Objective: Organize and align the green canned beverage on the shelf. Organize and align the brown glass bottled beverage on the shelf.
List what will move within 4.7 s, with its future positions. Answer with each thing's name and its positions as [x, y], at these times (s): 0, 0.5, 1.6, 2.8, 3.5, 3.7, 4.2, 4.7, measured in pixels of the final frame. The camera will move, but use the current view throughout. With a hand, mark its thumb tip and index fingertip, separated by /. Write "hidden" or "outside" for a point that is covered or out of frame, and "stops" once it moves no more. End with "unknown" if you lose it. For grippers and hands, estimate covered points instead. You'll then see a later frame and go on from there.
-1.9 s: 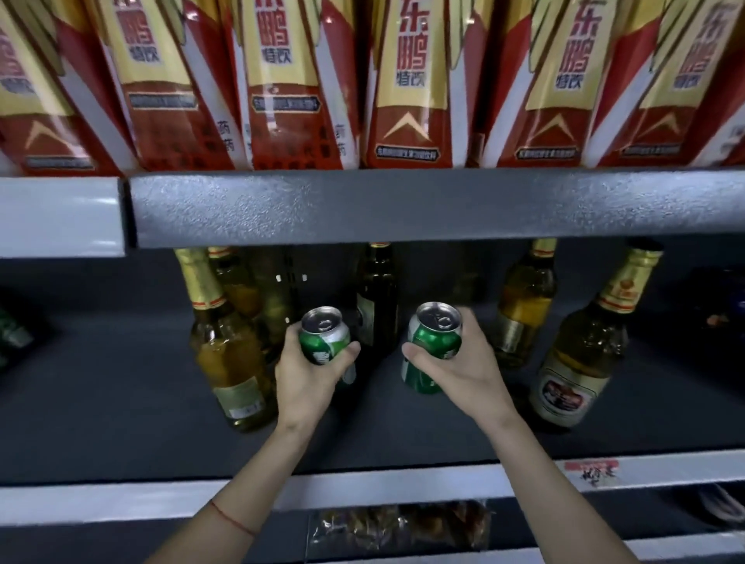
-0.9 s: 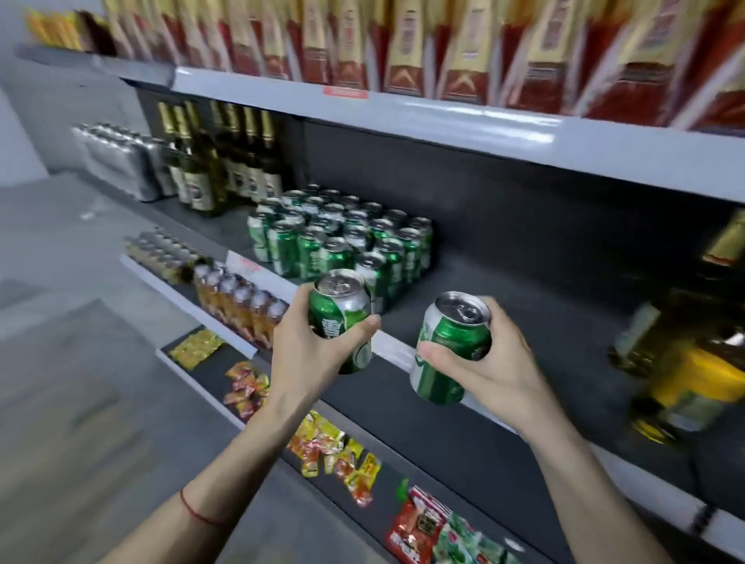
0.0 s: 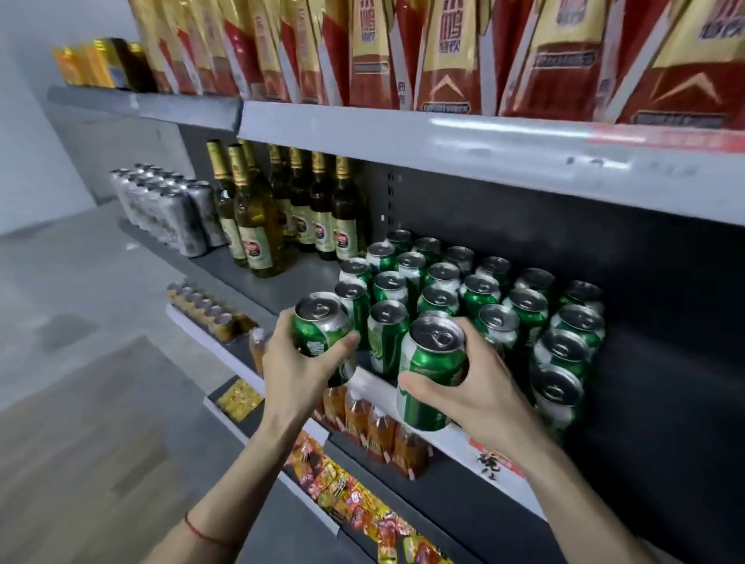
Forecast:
green soda can: [324, 335] [288, 288] [314, 292] hidden hidden hidden hidden hidden
green soda can: [431, 372] [379, 349] [656, 426] [626, 444] stops
left hand: [354, 335]/[319, 310] [322, 296]/[303, 277] [331, 271]/[319, 263] [489, 334]/[487, 332] unknown
right hand: [400, 379]/[423, 335] [337, 339]/[402, 308] [611, 408]/[667, 396] outside unknown

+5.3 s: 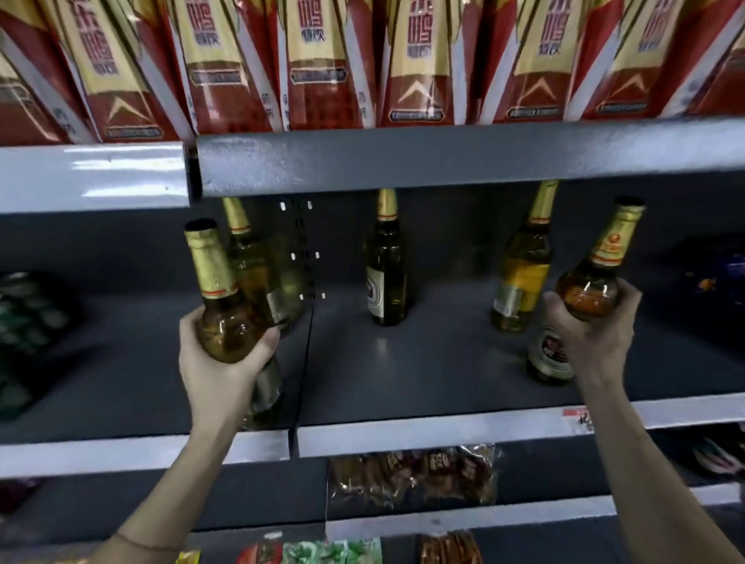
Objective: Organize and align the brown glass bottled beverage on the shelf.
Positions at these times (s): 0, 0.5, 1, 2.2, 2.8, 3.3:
brown glass beer bottle with gold foil neck: [236, 335] [211, 363] outside outside outside outside
brown glass beer bottle with gold foil neck: [582, 305] [567, 315] [327, 360] outside outside outside
left hand: [277, 331]/[222, 306] [258, 353]/[188, 329] outside outside outside outside
right hand: [548, 298]/[601, 281] [520, 324]/[574, 291] [278, 398]/[329, 322] outside outside outside

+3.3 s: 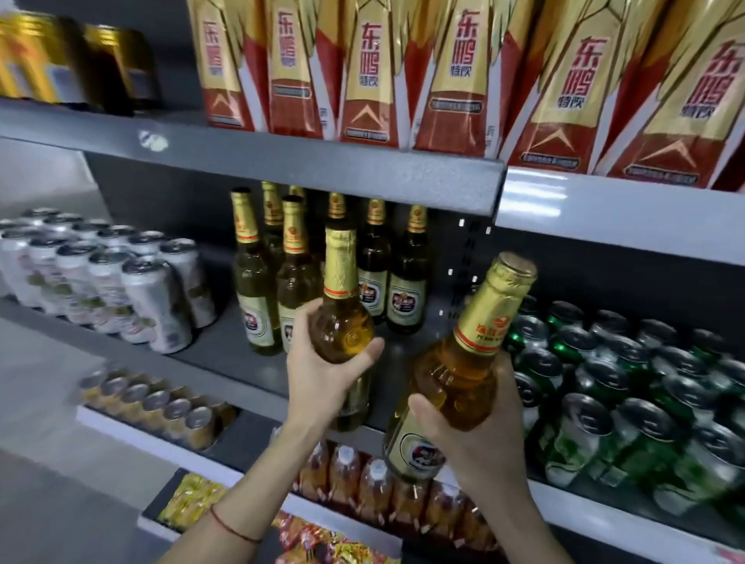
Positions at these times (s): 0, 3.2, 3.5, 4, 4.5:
brown glass beer bottle with gold foil neck: [342, 337] [368, 280] stops
brown glass beer bottle with gold foil neck: [452, 384] [401, 298] stops
left hand: [381, 342]/[335, 307] [426, 319]/[432, 303] outside outside outside
right hand: [403, 412]/[450, 358] [453, 343]/[523, 317] outside unknown

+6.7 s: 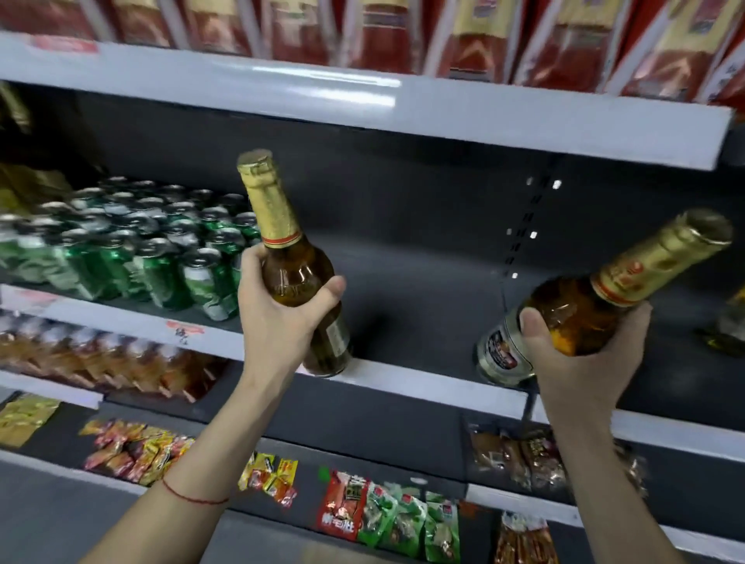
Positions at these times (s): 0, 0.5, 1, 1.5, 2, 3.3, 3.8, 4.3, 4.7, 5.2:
brown glass beer bottle with gold foil neck: [303, 283] outside outside outside outside outside outside outside stops
brown glass beer bottle with gold foil neck: [576, 316] [123, 294] outside outside outside outside outside outside outside outside
left hand: [339, 277]/[293, 260] outside outside outside outside outside outside outside stops
right hand: [531, 311]/[593, 295] [60, 321]/[108, 255] outside outside outside outside outside outside outside outside

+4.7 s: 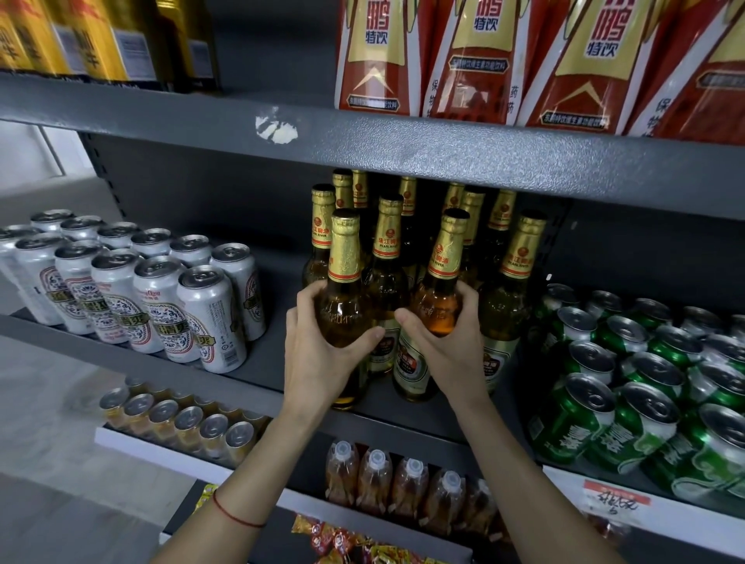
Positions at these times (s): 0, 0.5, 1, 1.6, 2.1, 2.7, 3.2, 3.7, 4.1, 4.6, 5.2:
left hand: [382, 334]/[330, 282] [381, 330]/[327, 283] [357, 326]/[309, 297] outside unknown
right hand: [398, 313]/[443, 281] [398, 317]/[446, 281] [434, 342]/[469, 304] outside unknown

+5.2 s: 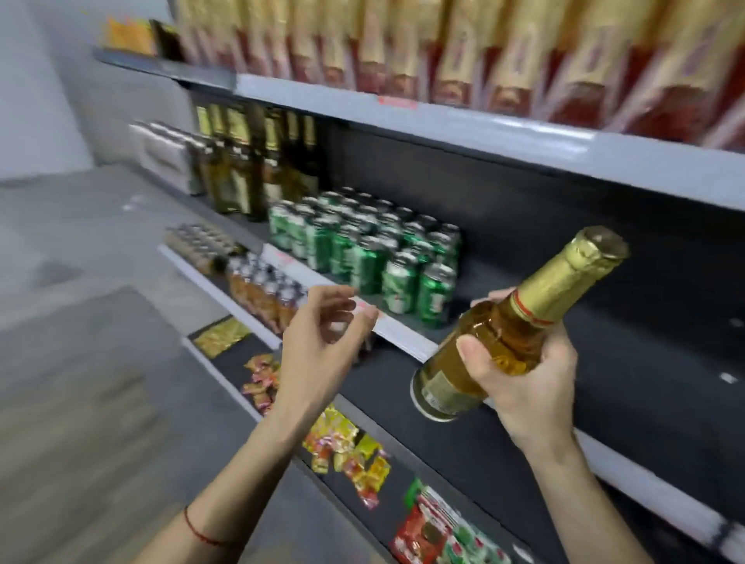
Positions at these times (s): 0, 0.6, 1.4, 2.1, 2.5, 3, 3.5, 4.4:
brown glass beer bottle with gold foil neck: [498, 340] [263, 213] [249, 171] [259, 183] stops
left hand: [372, 306]/[357, 295] [194, 215]/[185, 212] [175, 161]/[174, 162] [197, 158]/[199, 157] [191, 148]/[195, 148] [176, 137]/[189, 140] [174, 133]/[187, 134] [201, 134]/[214, 133]
right hand: [458, 343]/[491, 301] [241, 210]/[259, 192] [222, 165]/[249, 154] [243, 176]/[248, 162] [233, 164]/[254, 163] [233, 164]/[259, 164] [203, 144]/[242, 145] [245, 137]/[282, 149]

